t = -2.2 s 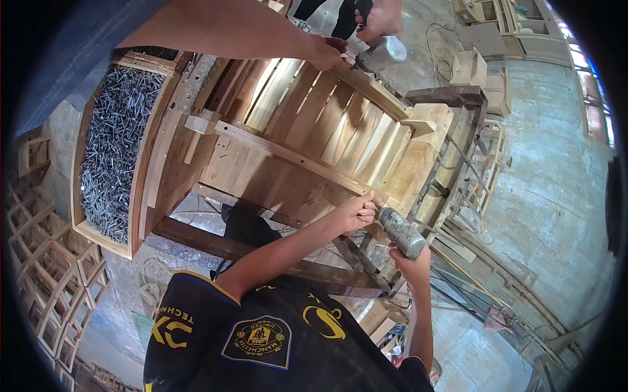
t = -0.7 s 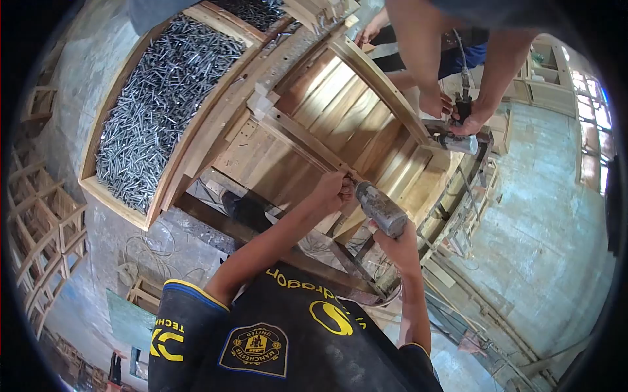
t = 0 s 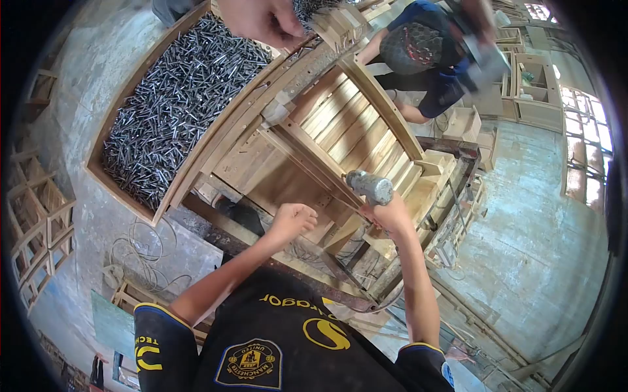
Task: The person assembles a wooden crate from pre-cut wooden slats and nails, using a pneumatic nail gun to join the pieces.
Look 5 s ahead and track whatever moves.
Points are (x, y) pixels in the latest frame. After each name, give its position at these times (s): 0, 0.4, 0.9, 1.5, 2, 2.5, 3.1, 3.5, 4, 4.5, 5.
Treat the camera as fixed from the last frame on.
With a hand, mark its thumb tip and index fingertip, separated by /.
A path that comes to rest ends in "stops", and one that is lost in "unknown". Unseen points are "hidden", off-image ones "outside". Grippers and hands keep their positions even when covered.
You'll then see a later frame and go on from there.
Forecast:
silver pneumatic driver gun: (372, 187) (364, 210) (341, 177) (328, 133) (322, 159) (340, 250) (345, 265) (342, 261) (331, 261) stops
left hand: (310, 206)/(314, 215) (309, 160)/(308, 178) (303, 125)/(304, 144) (286, 133)/(295, 141) (259, 13)/(265, 5) outside outside outside (250, 14)/(261, 22) (317, 0)/(309, 7) outside/(293, 7)
right hand: (368, 209)/(371, 205) (359, 240)/(354, 216) (338, 205)/(331, 190) (324, 154)/(334, 144) (315, 189)/(318, 174) (324, 275)/(328, 260) (327, 282)/(330, 275) (325, 280)/(329, 270) (314, 283)/(318, 265) (310, 279)/(314, 270) (309, 277)/(313, 266)

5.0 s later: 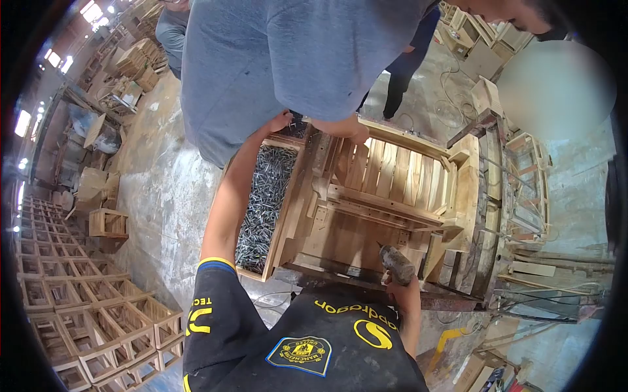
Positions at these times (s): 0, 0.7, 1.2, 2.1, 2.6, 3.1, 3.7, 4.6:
silver pneumatic driver gun: (397, 265) (418, 258) (454, 243) (455, 192) (453, 194) (451, 194) stops
left hand: (289, 108)/(287, 116) (335, 188)/(339, 199) (420, 197)/(421, 202) (436, 163)/(439, 169) (444, 162)/(446, 168) (443, 161)/(445, 167) (440, 159)/(440, 167) (443, 131)/(438, 136)
right hand: (389, 285)/(390, 276) (410, 280)/(412, 264) (447, 262)/(450, 249) (441, 192)/(444, 191) (442, 192)/(444, 189) (440, 192)/(443, 189) (438, 188)/(441, 186) (439, 184)/(439, 180)

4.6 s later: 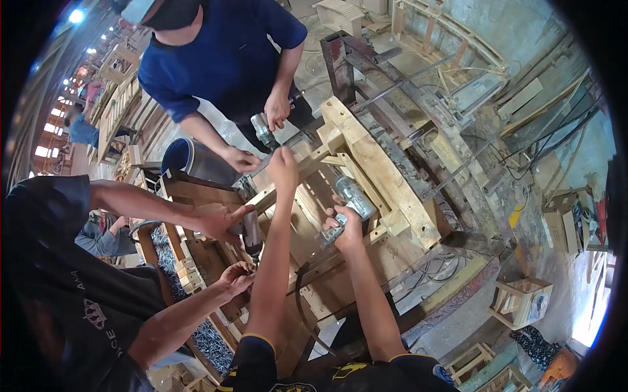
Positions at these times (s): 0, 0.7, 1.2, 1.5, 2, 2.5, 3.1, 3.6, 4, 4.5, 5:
silver pneumatic driver gun: (354, 199) (355, 197) (356, 198) (355, 197) (356, 198) (356, 197) (356, 203) (309, 232) (311, 217) (316, 220) (312, 211)
left hand: (286, 149)/(290, 155) (303, 148)/(299, 153) (304, 148)/(301, 154) (305, 148)/(302, 155) (304, 148)/(300, 154) (307, 150)/(302, 155) (299, 152)/(304, 161) (332, 175)/(327, 178) (332, 173)/(329, 174) (334, 171)/(328, 172) (318, 171)/(312, 167)
right hand: (338, 206)/(337, 198) (338, 207)/(336, 196) (336, 211)/(340, 202) (335, 209)/(339, 201) (337, 207)/(337, 197) (335, 211)/(339, 201) (338, 220)/(338, 205) (321, 258)/(325, 227) (326, 246)/(327, 224) (325, 241)/(326, 215) (316, 234)/(322, 206)

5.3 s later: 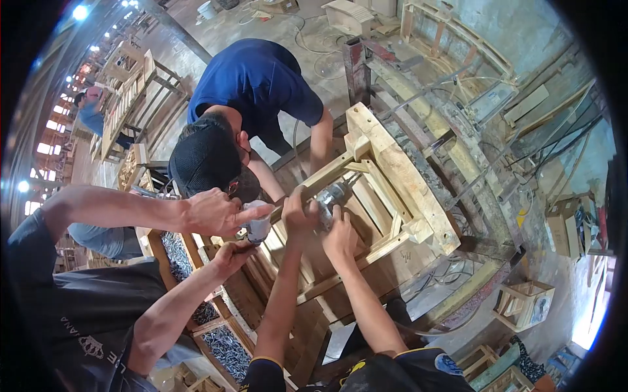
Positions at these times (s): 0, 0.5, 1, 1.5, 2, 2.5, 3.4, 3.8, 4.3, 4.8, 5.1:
silver pneumatic driver gun: (332, 197) (329, 197) (342, 220) (355, 271) (355, 272) (352, 276) (358, 246) (354, 255) (417, 283) (437, 188) (388, 179)
left hand: (312, 200)/(303, 186) (308, 191)/(299, 183) (305, 199)/(306, 190) (367, 209)/(363, 221) (380, 213)/(370, 221) (387, 227)/(382, 229) (331, 229)/(336, 232) (321, 241)/(328, 238) (367, 257)/(375, 260) (385, 218)/(394, 220) (382, 218)/(389, 213)
right hand: (327, 232)/(339, 206) (323, 226)/(333, 204) (341, 255)/(349, 225) (369, 301)/(371, 270) (358, 296)/(369, 267) (346, 287)/(360, 267) (344, 271)/(360, 256) (347, 282)/(356, 264) (412, 314)/(410, 292) (431, 215)/(426, 189) (388, 195)/(370, 154)

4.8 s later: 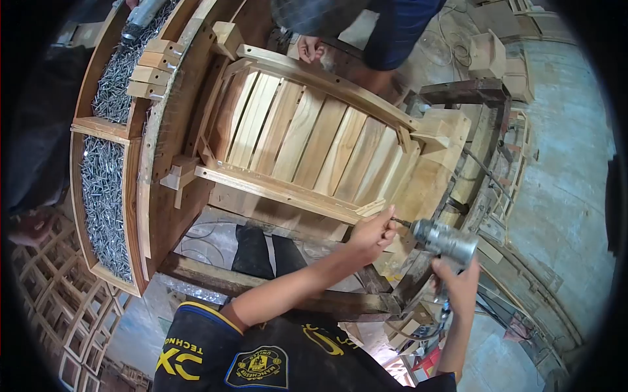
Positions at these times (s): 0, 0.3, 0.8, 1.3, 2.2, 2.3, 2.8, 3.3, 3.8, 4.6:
silver pneumatic driver gun: (444, 242) (425, 189) (407, 165) (391, 168) (448, 246) (432, 273) (402, 258) (419, 261) stops
left hand: (389, 206)/(392, 216) (371, 192)/(383, 198) (376, 198)/(387, 194) (289, 163)/(288, 160) (296, 169)/(296, 168) (297, 169)/(295, 167) (294, 168)/(291, 159) unknown
right hand: (437, 264)/(451, 243) (426, 206)/(452, 168) (409, 175)/(419, 140) (396, 173)/(408, 149) (450, 288)/(492, 268) (432, 311)/(467, 299) (401, 313)/(428, 305) unknown

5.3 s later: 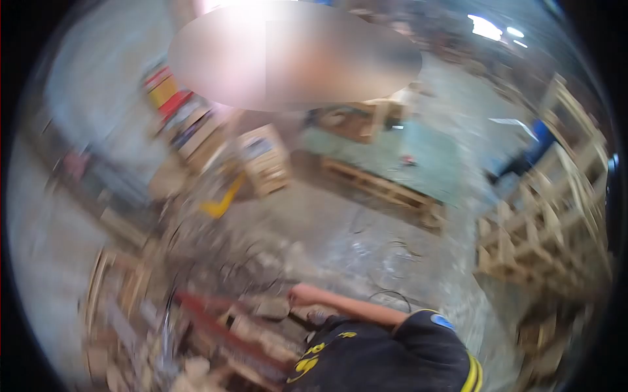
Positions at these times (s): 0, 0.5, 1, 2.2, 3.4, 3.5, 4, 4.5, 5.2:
left hand: (183, 347)/(191, 351) (178, 358)/(201, 369) (177, 365)/(200, 372) (183, 355)/(203, 358) (203, 296)/(214, 307) (206, 298)/(217, 307) (234, 337)/(225, 338) (233, 341)/(215, 349) (234, 341)/(216, 349)
right hand: (292, 304)/(289, 300) (210, 354)/(200, 350) (201, 363)/(192, 361) (200, 351)/(194, 349) (246, 322)/(243, 315) (258, 321)/(257, 315) (271, 333)/(272, 327) (275, 357)/(274, 350) (290, 345)/(286, 342)

